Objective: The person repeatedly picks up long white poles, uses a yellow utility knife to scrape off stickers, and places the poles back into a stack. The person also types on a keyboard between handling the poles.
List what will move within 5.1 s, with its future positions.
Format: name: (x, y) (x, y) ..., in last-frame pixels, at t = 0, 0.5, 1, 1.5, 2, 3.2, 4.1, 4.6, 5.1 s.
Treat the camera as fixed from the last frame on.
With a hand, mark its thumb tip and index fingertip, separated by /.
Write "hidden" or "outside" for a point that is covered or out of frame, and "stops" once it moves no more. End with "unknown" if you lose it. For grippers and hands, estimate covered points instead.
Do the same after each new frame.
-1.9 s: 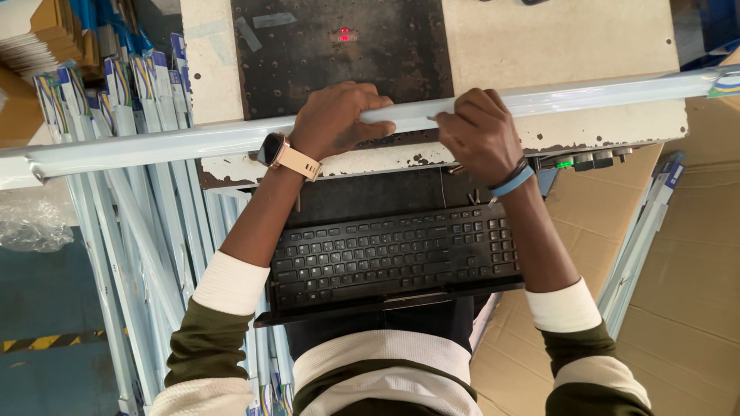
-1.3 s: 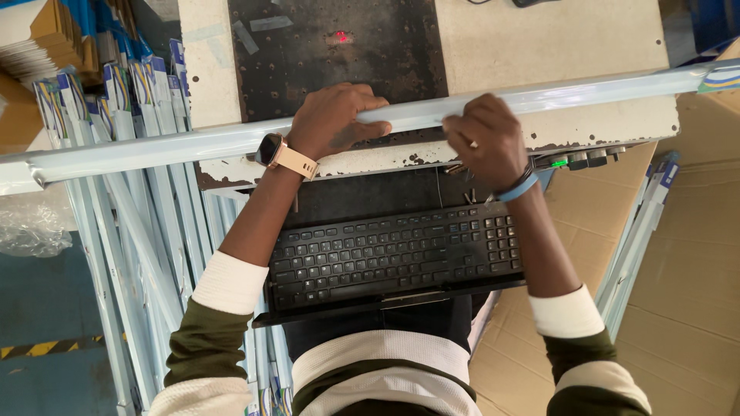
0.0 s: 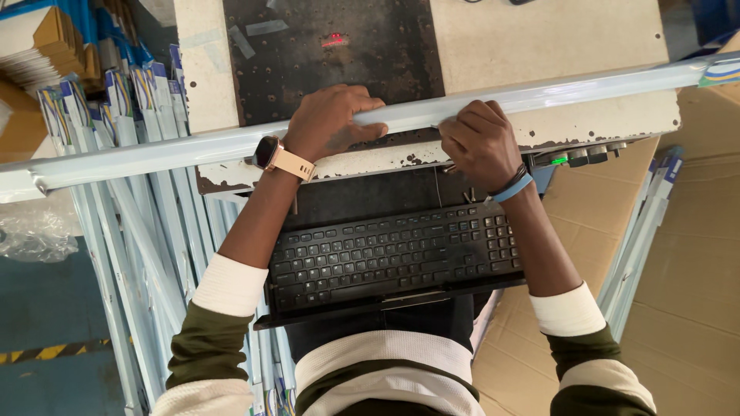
long white pole with printed end sleeves: (387, 119) (395, 117) (387, 116) (387, 115) (384, 115) (377, 117) stops
yellow utility knife: (449, 133) (460, 131) (459, 104) (464, 108) (420, 147) (436, 100) (409, 107) (410, 97) (442, 96)
left hand: (388, 133)/(381, 115) (381, 134)/(376, 111) (409, 131)/(406, 112) (403, 117)/(398, 117) (395, 117)/(398, 110) (389, 122)/(386, 100) (381, 145)/(381, 106) (385, 132)/(379, 113) (382, 126)/(378, 121)
right hand: (445, 135)/(447, 132) (447, 125)/(449, 121) (443, 96)/(447, 95) (444, 100)/(449, 101) (427, 131)/(429, 116) (412, 113)/(413, 110) (399, 114)/(399, 115) (404, 117)/(401, 118) (419, 94)/(414, 81)

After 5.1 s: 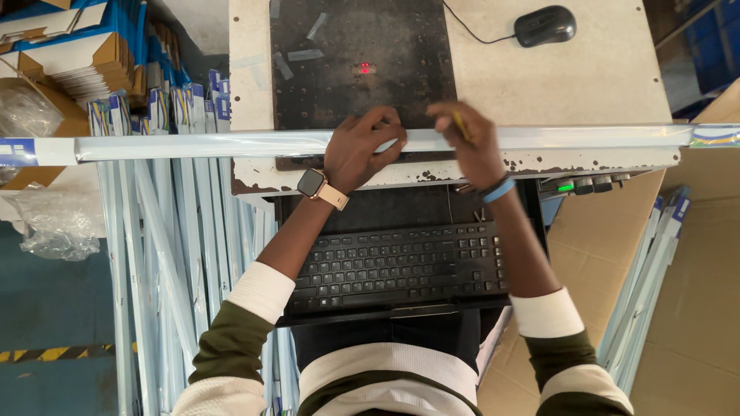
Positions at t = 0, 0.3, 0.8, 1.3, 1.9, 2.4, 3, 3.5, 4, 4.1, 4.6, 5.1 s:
long white pole with printed end sleeves: (393, 141) (393, 141) (393, 141) (402, 142) (398, 140) (395, 139) (382, 140) (468, 118) (647, 82) (602, 12) (371, 111) (355, 68)
yellow utility knife: (458, 122) (425, 129) (419, 129) (446, 132) (435, 137) (437, 146) (510, 165) (570, 162) outside outside (444, 96) (417, 67)
left hand: (401, 146)/(398, 141) (401, 148)/(398, 144) (403, 147)/(396, 144) (397, 150)/(395, 143) (397, 145)/(397, 138) (402, 158)/(396, 134) (375, 145)/(388, 128) (310, 134)/(317, 156) (453, 252)/(436, 142) (424, 193)/(390, 105) (321, 154)/(298, 118) (322, 94)/(310, 54)
right hand: (437, 119)/(432, 108) (432, 131)/(423, 125) (429, 130)/(422, 128) (465, 138)/(449, 133) (417, 154)/(428, 133) (417, 157)/(421, 150) (485, 157)/(483, 141) (513, 172)/(542, 134) outside outside (430, 118)/(433, 89) (401, 81)/(410, 51)

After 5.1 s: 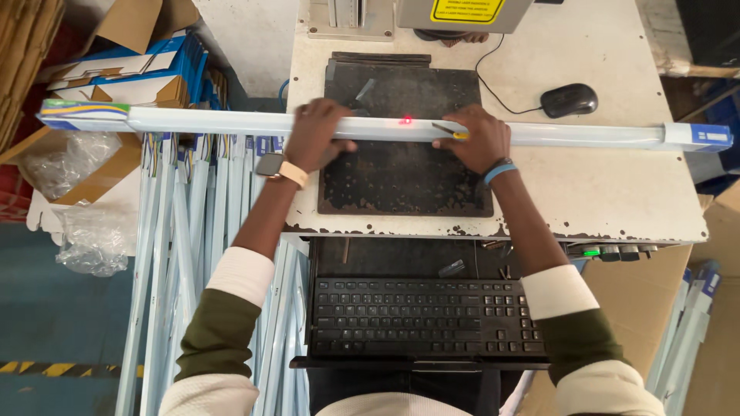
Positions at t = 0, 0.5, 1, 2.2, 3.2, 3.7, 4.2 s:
yellow utility knife: (452, 133) (455, 134) (496, 189) (520, 195) stops
left hand: (362, 151)/(356, 115) (411, 145)/(397, 114) stops
right hand: (436, 144)/(447, 119) (435, 141)/(449, 114) (481, 192)/(490, 179) (462, 334)/(475, 330) (463, 333)/(475, 323) stops

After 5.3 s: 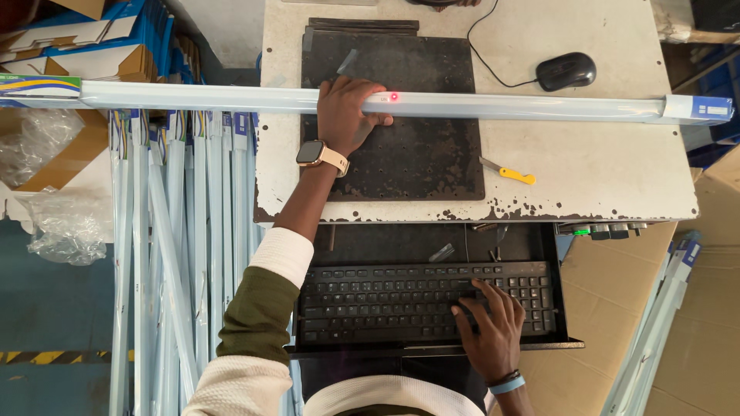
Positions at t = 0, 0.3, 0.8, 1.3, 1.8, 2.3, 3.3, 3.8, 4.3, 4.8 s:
long white pole with printed end sleeves: (382, 103) (381, 103) (380, 102) (365, 183) (113, 329) (199, 333) (214, 322) hidden hidden hidden
left hand: (392, 121)/(382, 94) (392, 121)/(382, 93) (392, 122)/(381, 91) (387, 196)/(381, 165) (137, 305)/(110, 319) (212, 331)/(186, 333) (233, 272)/(207, 261) (255, 266)/(235, 252) (255, 265)/(237, 250) (160, 82)/(147, 75)
right hand: (456, 311)/(464, 302) (456, 310)/(464, 302) (456, 310)/(464, 301) (459, 308)/(467, 299) (462, 302)/(469, 291) (436, 255)/(462, 255) (468, 250)/(470, 250) (499, 232)/(505, 234) (569, 265)/(587, 257) outside

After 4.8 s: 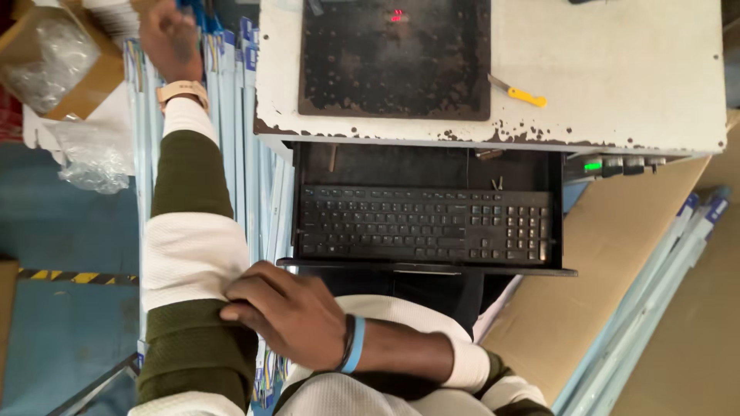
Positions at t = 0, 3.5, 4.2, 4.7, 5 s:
yellow utility knife: (518, 92) (518, 92) (511, 104) (484, 101) (473, 99)
long white pole with printed end sleeves: hidden (702, 40) (384, 67) (394, 95) (392, 93)
left hand: outside (344, 181)/(306, 95) (355, 102)/(337, 64) (369, 114)/(371, 82) (388, 112)/(392, 83)
right hand: (243, 328)/(235, 313) outside (511, 111)/(513, 101) (471, 86)/(474, 82) (463, 86)/(463, 85)

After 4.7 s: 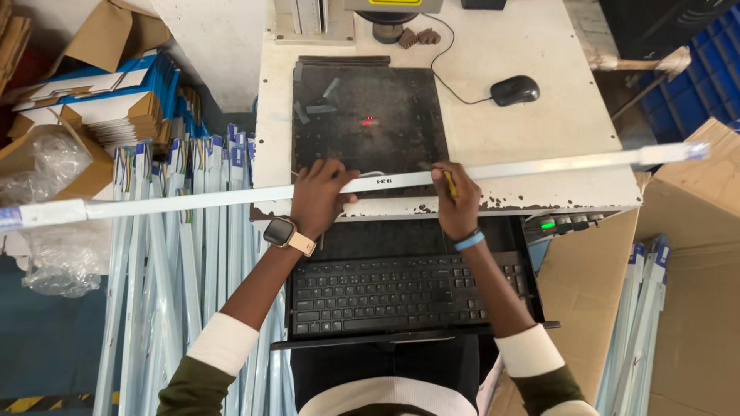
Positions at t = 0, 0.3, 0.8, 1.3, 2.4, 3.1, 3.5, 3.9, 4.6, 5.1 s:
yellow utility knife: (450, 183) (441, 182) (411, 199) (400, 195) (400, 198) (433, 197) (429, 194) (428, 197) (430, 200) (406, 179)
long white pole with printed end sleeves: (376, 183) (374, 181) (386, 177) stops
left hand: (355, 199)/(355, 173) (371, 196)/(372, 173) (385, 186)/(379, 173) (386, 187)/(378, 175) (388, 188)/(379, 177) (389, 188)/(379, 177) (390, 189)/(378, 179) (392, 190)/(377, 181) (390, 188)/(378, 178) (390, 186)/(381, 175)
right hand: (438, 172)/(439, 169) (431, 172)/(431, 172) (401, 189)/(408, 192) (394, 187)/(399, 194) (394, 190)/(400, 199) (421, 188)/(421, 193) (423, 185)/(427, 191) (421, 188)/(427, 197) (423, 192)/(429, 200) (410, 187)/(407, 177)

